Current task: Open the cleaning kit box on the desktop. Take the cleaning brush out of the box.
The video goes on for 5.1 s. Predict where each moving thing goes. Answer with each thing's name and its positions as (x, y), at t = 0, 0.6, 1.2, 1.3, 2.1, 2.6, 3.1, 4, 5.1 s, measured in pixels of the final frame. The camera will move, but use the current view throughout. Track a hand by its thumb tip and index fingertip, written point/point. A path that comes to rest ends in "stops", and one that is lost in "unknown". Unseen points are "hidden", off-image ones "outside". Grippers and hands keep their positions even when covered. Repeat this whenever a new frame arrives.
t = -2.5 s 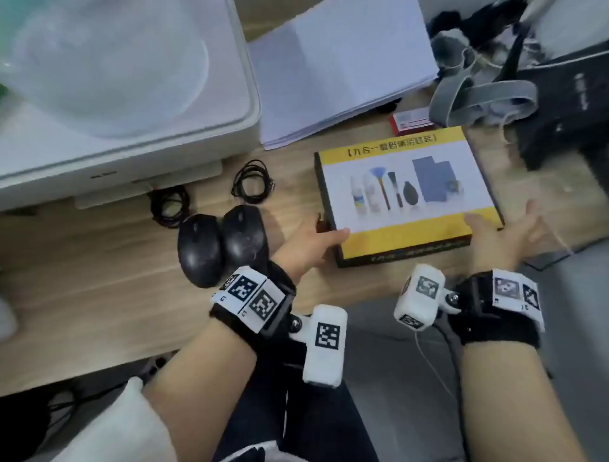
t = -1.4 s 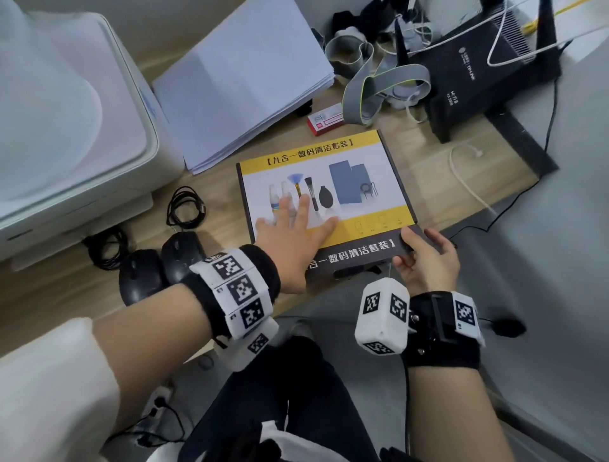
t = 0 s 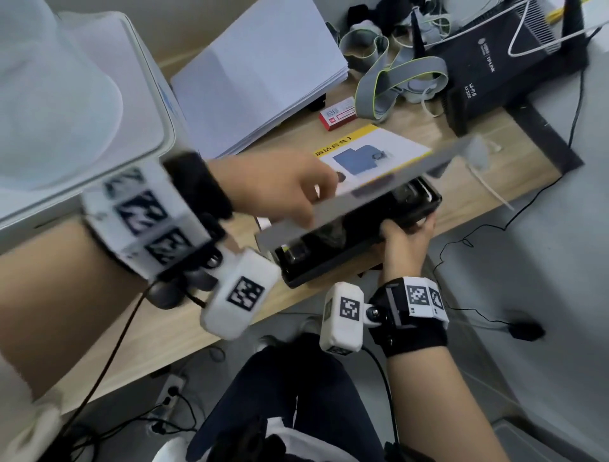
yellow and black cleaning kit box: (350, 211) (348, 203) (342, 190) (339, 186) (329, 177) (326, 178) (331, 182) (353, 182) (353, 182)
black cleaning brush: hidden (376, 196) (372, 187) (371, 188) hidden hidden (401, 177) (430, 160) (163, 147)
left hand: (310, 223)/(319, 208) (308, 204)/(298, 124) (351, 227)/(362, 192) (351, 227)/(362, 192) (352, 222)/(363, 188) (349, 225)/(350, 206) (351, 223)/(362, 189) (311, 151)/(337, 119) (137, 219)/(138, 197)
right hand: (376, 221)/(422, 202) (377, 237)/(410, 200) (372, 205)/(376, 189) (375, 204)/(375, 185) (372, 174)/(362, 172) (362, 170)/(359, 176) (396, 171)/(388, 183) (394, 164)/(387, 159) (169, 159)/(148, 116)

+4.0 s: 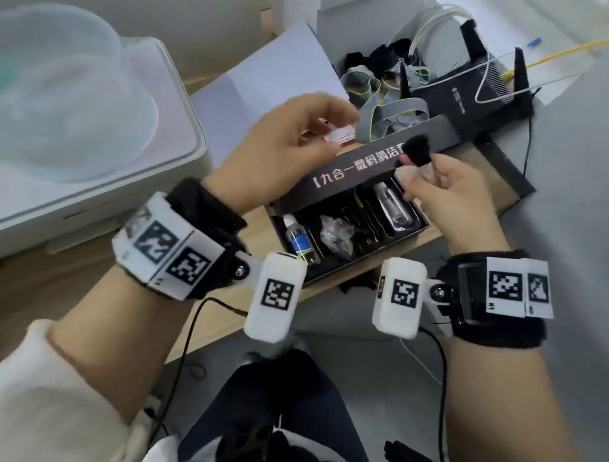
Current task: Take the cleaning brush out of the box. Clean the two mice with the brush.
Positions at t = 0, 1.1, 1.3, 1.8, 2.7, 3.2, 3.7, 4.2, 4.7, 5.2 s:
black cleaning brush: (428, 171) (218, 148) (186, 216) (171, 238) (165, 265) (158, 261) (167, 252) (161, 255) (172, 261) (174, 260)
black wired mouse: (172, 262) (172, 262) (172, 262) (169, 270) (162, 273) stops
left hand: (344, 156)/(364, 134) (169, 213)/(170, 194) (150, 271)/(134, 253) (194, 295)/(167, 245) (193, 298)/(142, 251) (193, 299)/(142, 251) (192, 300)/(142, 251) (191, 300)/(143, 251) (189, 299)/(142, 251) (187, 299)/(142, 252)
right hand: (399, 174)/(395, 169) (222, 158)/(208, 122) (191, 217)/(176, 208) (175, 243)/(160, 229) (152, 260)/(154, 269) (148, 260)/(146, 264) (160, 253)/(156, 258) (152, 257)/(147, 261) (164, 263)/(166, 266) (167, 262)/(171, 266)

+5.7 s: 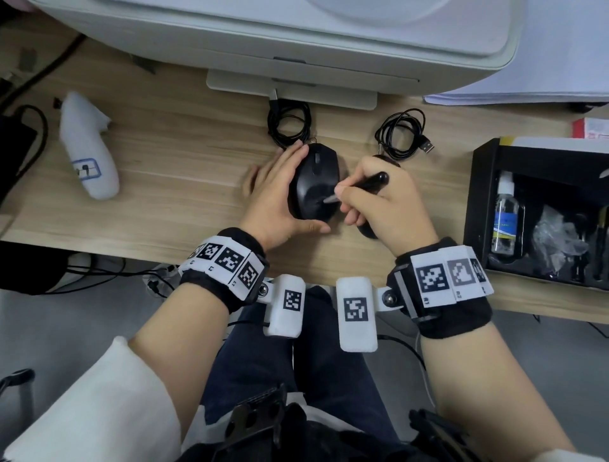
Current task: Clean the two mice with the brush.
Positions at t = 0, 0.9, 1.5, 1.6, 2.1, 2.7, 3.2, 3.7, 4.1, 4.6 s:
black cleaning brush: (352, 191) (370, 192) (371, 178) (356, 181) (331, 145) (348, 172) (344, 178) (466, 175) (450, 212) (437, 205)
black wired mouse: (315, 183) (319, 184) (322, 185) (321, 184) (312, 184) (312, 185) (317, 185) (324, 168) stops
black wired mouse: (369, 211) (369, 211) (369, 211) (369, 211) (369, 211) (369, 211) (369, 211) (384, 199) (387, 200) (385, 196)
left hand: (332, 228)/(305, 143) (335, 228)/(307, 144) (337, 229)/(307, 143) (337, 232)/(306, 143) (328, 232)/(283, 138) (329, 233)/(291, 140) (330, 229)/(291, 140) (379, 233)/(382, 154) (376, 239)/(385, 162) (370, 236)/(371, 156)
right hand: (339, 185)/(345, 194) (358, 181)/(363, 190) (358, 172)/(359, 179) (348, 175)/(350, 183) (321, 142)/(324, 150) (340, 165)/(346, 174) (333, 172)/(337, 181) (453, 162)/(459, 170) (435, 198)/(437, 207) (424, 193)/(429, 199)

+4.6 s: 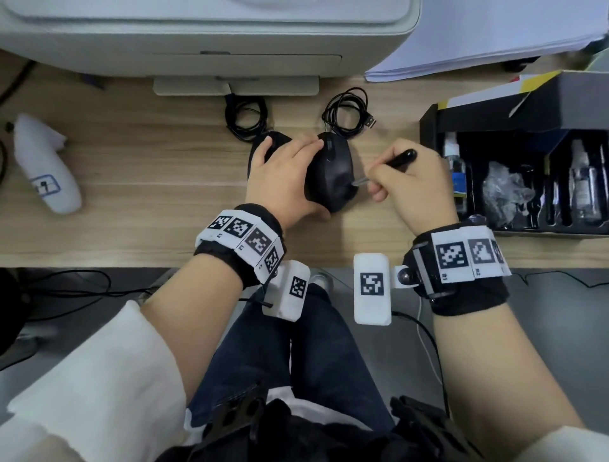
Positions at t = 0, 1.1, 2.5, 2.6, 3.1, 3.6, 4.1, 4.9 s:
black cleaning brush: (379, 171) (362, 157) (367, 162) (367, 168) (372, 180) (370, 176) (374, 174) (375, 156)
right hand: (367, 163)/(368, 166) (351, 155)/(350, 157) (357, 164)/(354, 164) (358, 168)/(355, 170) (365, 174)/(359, 173) (362, 170)/(357, 172) (368, 170)/(362, 175) (368, 155)/(361, 159)

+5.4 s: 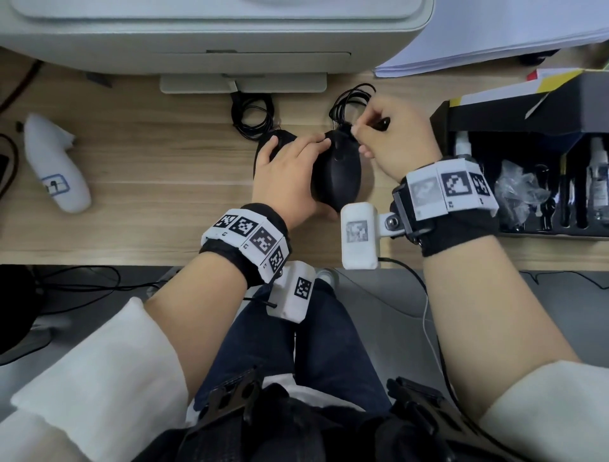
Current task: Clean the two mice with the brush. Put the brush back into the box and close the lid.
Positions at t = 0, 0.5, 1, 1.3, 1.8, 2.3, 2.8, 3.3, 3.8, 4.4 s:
yellow and black cleaning kit box: (531, 162) (531, 162) (531, 162) (531, 162) (531, 162) (558, 159) (544, 157) (566, 161) (560, 158) (556, 158)
black cleaning brush: (366, 128) (348, 127) (374, 133) (377, 161) (429, 174) (595, 211) outside (607, 180) outside outside
black wired mouse: (338, 170) (337, 169) (339, 171) (340, 173) (347, 173) (350, 160) stops
left hand: (336, 207)/(327, 139) (339, 198)/(311, 111) (340, 209)/(313, 120) (346, 209)/(336, 133) (363, 193)/(358, 132) (510, 161)/(481, 126) (513, 123)/(470, 93) (553, 106)/(560, 71) (509, 113)/(552, 65) (566, 60)/(570, 82)
right hand: (355, 124)/(353, 129) (337, 125)/(338, 131) (364, 127)/(360, 134) (364, 157)/(363, 163) (411, 162)/(421, 164) (570, 217)/(595, 202) outside/(605, 171) (588, 208)/(584, 173) (603, 190)/(574, 206) outside

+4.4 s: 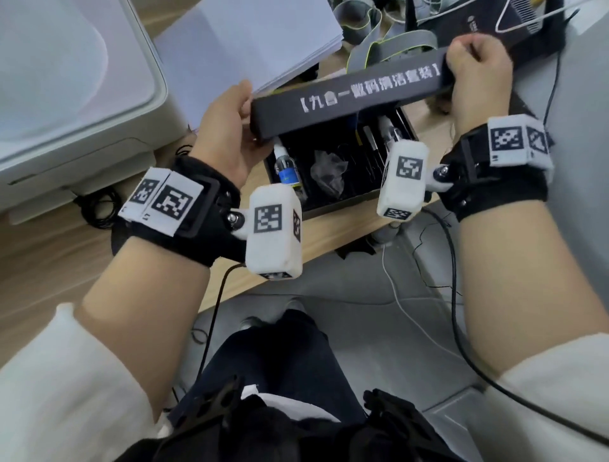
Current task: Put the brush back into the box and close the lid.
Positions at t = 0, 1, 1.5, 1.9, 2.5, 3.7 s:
yellow and black cleaning kit box: (344, 138) (361, 153) (353, 142) (355, 151) (353, 159) (344, 152)
left hand: (256, 87)/(263, 100) (274, 134)/(294, 136) (265, 91)/(266, 107) (275, 161)/(283, 158) (284, 194)/(277, 207) (292, 225)/(293, 155)
right hand: (450, 46)/(444, 46) (448, 119)/(451, 110) (447, 69)/(461, 62) (444, 130)/(435, 126) (423, 171)/(424, 195) (411, 197)/(424, 158)

